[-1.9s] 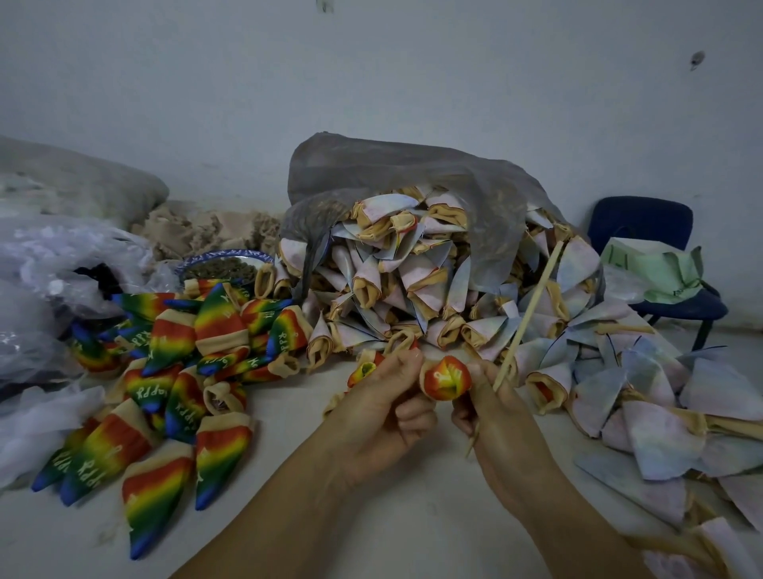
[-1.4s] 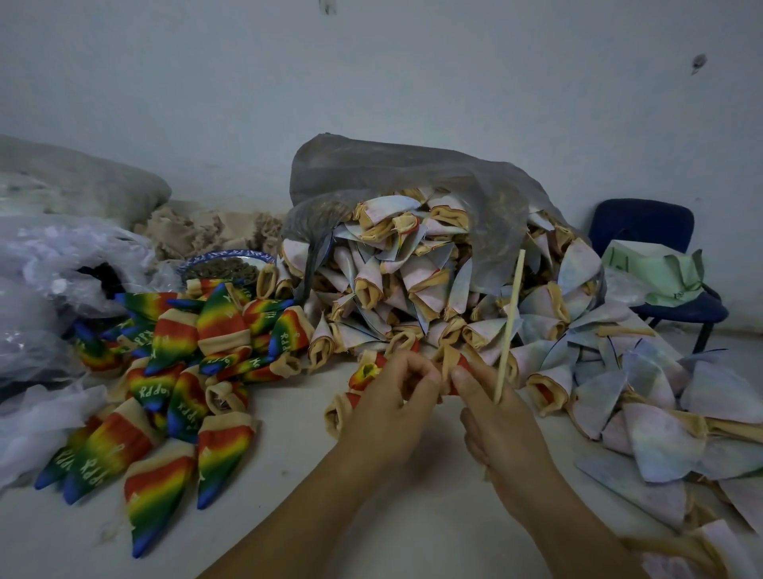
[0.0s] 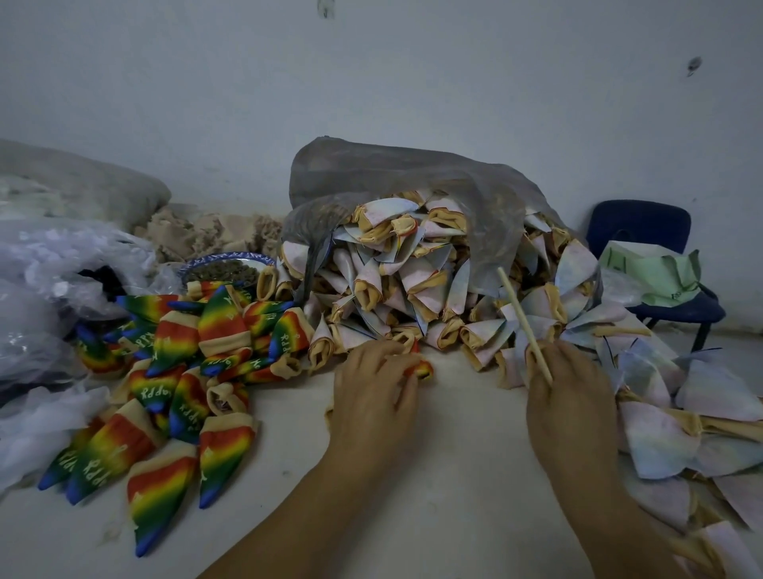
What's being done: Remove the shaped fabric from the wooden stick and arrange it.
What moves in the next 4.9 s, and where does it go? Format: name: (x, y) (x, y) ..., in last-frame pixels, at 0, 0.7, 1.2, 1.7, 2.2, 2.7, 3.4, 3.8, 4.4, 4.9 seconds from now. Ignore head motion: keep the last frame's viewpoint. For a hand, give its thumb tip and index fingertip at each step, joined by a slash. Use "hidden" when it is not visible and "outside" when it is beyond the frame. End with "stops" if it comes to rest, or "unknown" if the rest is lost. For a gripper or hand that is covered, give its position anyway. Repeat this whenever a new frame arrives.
wooden stick: (531, 338) (530, 370) (450, 369) (484, 368) (503, 353) (474, 357) (497, 350) (532, 366) (513, 361) (504, 365)
rainbow fabric cone with tan cuff: (412, 364) (408, 355) (404, 348) stops
rainbow fabric cone with tan cuff: hidden (426, 371) (433, 381) (439, 380) (427, 391) (434, 376) (446, 378) (460, 377) (434, 364) (430, 371)
left hand: (411, 372)/(418, 356) (413, 360)/(421, 343) (438, 363)/(445, 342) (431, 364)/(443, 360) (425, 349)/(462, 376) (424, 360)/(433, 367) (444, 369)/(452, 361) (451, 373)/(455, 374) (419, 355)/(430, 349) (417, 354)/(435, 341)
right hand: (537, 359)/(539, 358) (459, 363)/(428, 364) (439, 372)/(435, 341) (447, 363)/(445, 368) (446, 363)/(436, 386) (451, 372)/(445, 378) (464, 367)/(452, 369) (477, 368)/(464, 362) (459, 362)/(439, 359) (455, 371)/(436, 377)

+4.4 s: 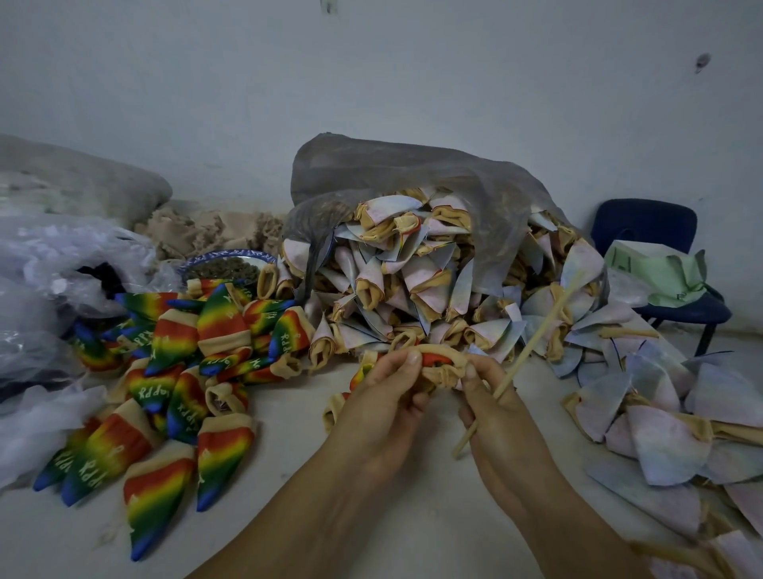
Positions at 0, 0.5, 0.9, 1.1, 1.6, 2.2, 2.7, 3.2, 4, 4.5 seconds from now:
wooden stick: (519, 363) (509, 367) (507, 362) (498, 352) (440, 363) (516, 369) (511, 362) (519, 361) (506, 376) (486, 363)
rainbow fabric cone with tan cuff: (438, 365) (433, 373) (448, 388) (441, 388) (434, 388) (442, 389) (449, 382) (451, 377) (442, 388) (453, 418)
rainbow fabric cone with white lettering: hidden (480, 360) (480, 360) (480, 360) (480, 360) (480, 360) (480, 360) (480, 360) (480, 360) (483, 382)
left hand: (422, 356)/(433, 350) (420, 355)/(438, 341) (446, 373)/(454, 370) (438, 368)/(452, 372) (428, 369)/(443, 370) (426, 361)/(439, 365) (426, 366)/(441, 364) (426, 365)/(440, 360) (421, 359)/(427, 373) (375, 355)/(376, 360)
right hand: (463, 363)/(442, 360) (458, 373)/(439, 378) (466, 370)/(447, 374) (461, 365)/(444, 374) (443, 386)/(439, 367) (460, 380)/(462, 399) (466, 377)/(455, 376) (470, 371)/(460, 365) (468, 379)/(465, 385) (498, 396)/(492, 380)

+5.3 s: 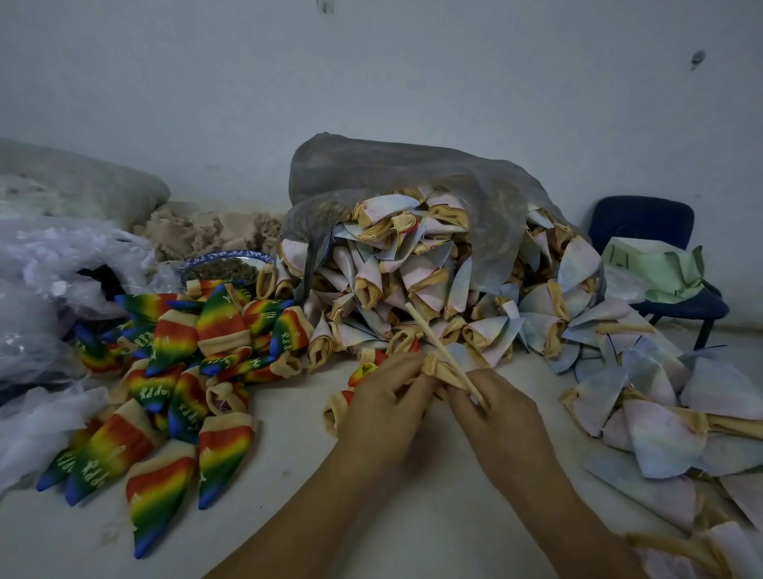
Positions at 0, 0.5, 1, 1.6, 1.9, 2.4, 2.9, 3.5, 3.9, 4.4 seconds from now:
wooden stick: (451, 361) (498, 357) (507, 360) (504, 359) (487, 358) (412, 391) (408, 394) (407, 388) (395, 394) (407, 394)
rainbow fabric cone with white lettering: (446, 368) (439, 370) (443, 369) (438, 375) (413, 376) (343, 362) (361, 376) (357, 363) (359, 362) (354, 368)
left hand: (431, 368)/(459, 370) (427, 365)/(431, 370) (428, 356)/(444, 363) (479, 391)/(467, 342) (421, 342)/(422, 342) (335, 319)/(348, 328) (370, 335)/(370, 325) (378, 327)/(383, 353) (383, 336)/(368, 383) (368, 327)/(385, 373)
right hand: (444, 382)/(455, 403) (464, 361)/(438, 378) (470, 358)/(450, 372) (468, 360)/(443, 370) (456, 368)/(440, 399) (437, 402)/(443, 422) (429, 405)/(419, 399) (421, 398)/(415, 397) (400, 403)/(393, 417) (427, 413)/(435, 428)

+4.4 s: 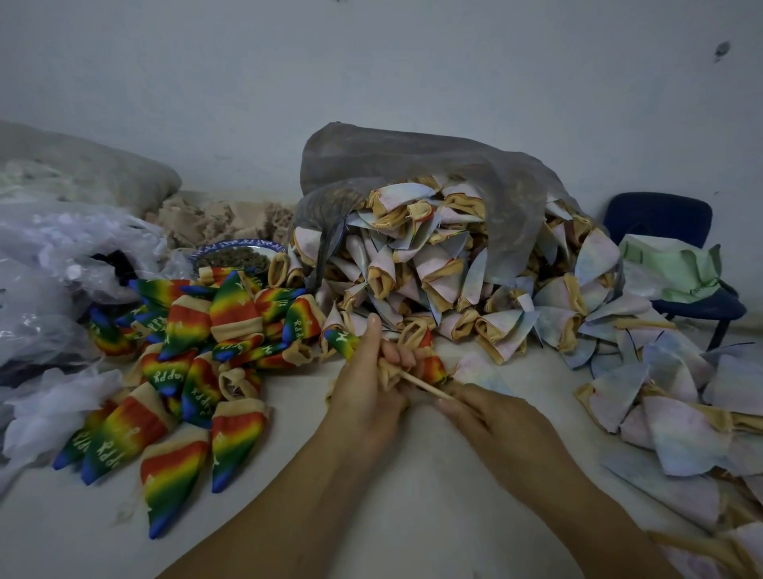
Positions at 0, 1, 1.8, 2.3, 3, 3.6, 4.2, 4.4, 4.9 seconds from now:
wooden stick: (421, 384) (441, 373) (451, 370) (453, 373) (455, 384) (439, 387) (448, 378) (434, 380) (472, 357)
rainbow fabric cone with white lettering: (367, 357) (387, 352) (404, 338) (410, 354) (410, 364) (396, 361) (405, 351) (388, 346) (422, 353)
left hand: (382, 316)/(399, 362) (370, 319)/(419, 339) (382, 326)/(403, 331) (409, 332)/(414, 381) (406, 332)/(421, 386) (397, 338)/(415, 369) (417, 334)/(420, 346) (379, 324)/(409, 356) (411, 323)/(430, 367)
right hand: (443, 404)/(449, 420) (465, 379)/(475, 419) (471, 379)/(486, 418) (469, 385)/(512, 421) (470, 389)/(510, 425) (446, 395)/(495, 433) (457, 379)/(484, 440) (454, 389)/(483, 445) (493, 369)/(514, 393)

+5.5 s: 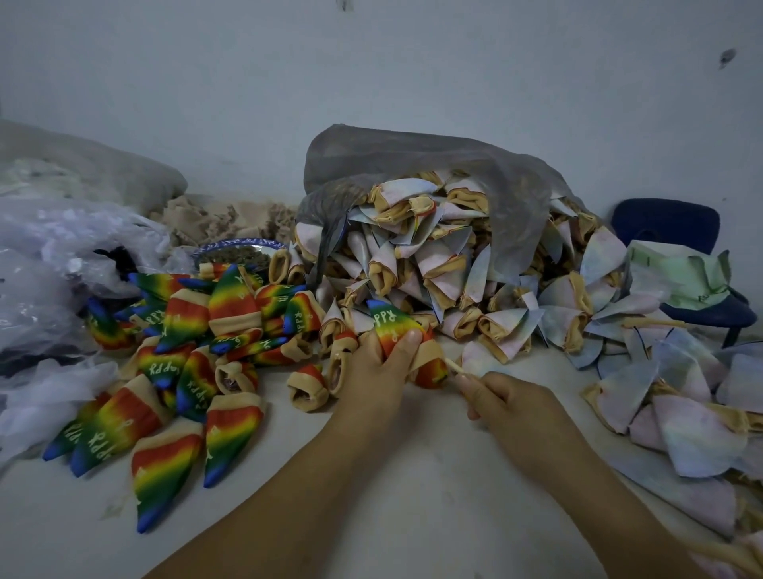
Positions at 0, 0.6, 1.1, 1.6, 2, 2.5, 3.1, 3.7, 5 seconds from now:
wooden stick: (453, 367) (460, 352) (444, 345) (458, 363) (455, 357) (451, 362) (459, 355) (435, 373) (415, 381)
rainbow fabric cone with white lettering: (403, 335) (408, 330) (381, 322) (409, 337) (411, 329) (278, 284) stops
rainbow fabric cone with tan cuff: (341, 362) (341, 362) (341, 362) (341, 362) (341, 362) (344, 358) (348, 354) (354, 352) (364, 362)
left hand: (412, 326)/(415, 338) (408, 323)/(444, 356) (395, 317)/(419, 356) (435, 337)/(426, 399) (418, 340)/(439, 376) (367, 303)/(369, 302) (380, 350)/(399, 321) (356, 318)/(362, 311) (377, 321)/(364, 352)
right hand: (462, 372)/(474, 415) (475, 360)/(492, 396) (471, 364)/(486, 411) (474, 375)/(493, 399) (470, 369)/(486, 408) (473, 375)/(492, 411) (475, 366)/(502, 407) (468, 388)/(484, 412) (437, 390)/(479, 429)

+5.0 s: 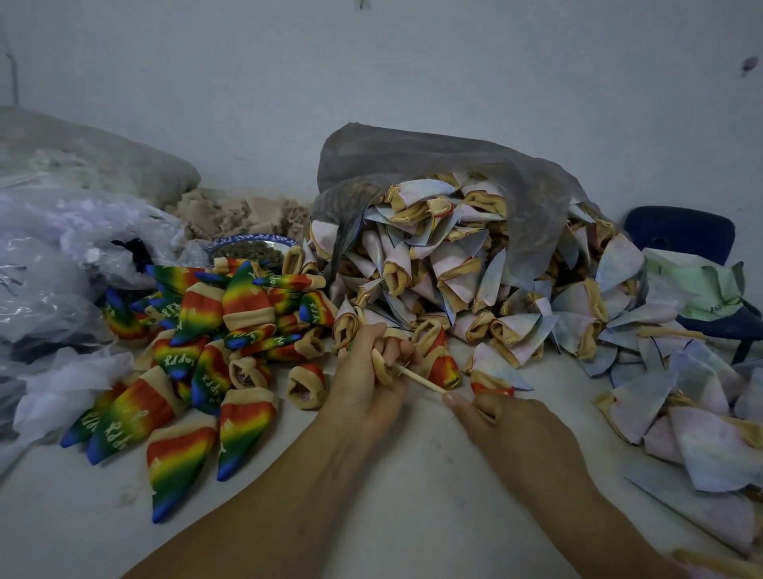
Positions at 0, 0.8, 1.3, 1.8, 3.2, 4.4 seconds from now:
wooden stick: (429, 384) (428, 393) (419, 388) (419, 390) (440, 369) (431, 377)
rainbow fabric cone with tan cuff: (379, 363) (370, 362) (374, 356) (373, 357) (393, 348) (387, 341)
left hand: (392, 323)/(379, 353) (390, 327)/(381, 354) (402, 332)/(389, 358) (381, 314)/(393, 338) (388, 313)/(420, 321) (379, 312)/(420, 351)
right hand: (451, 394)/(492, 435) (465, 407)/(496, 441) (438, 390)/(452, 450) (442, 394)/(454, 448) (465, 381)/(480, 430) (449, 381)/(459, 438)

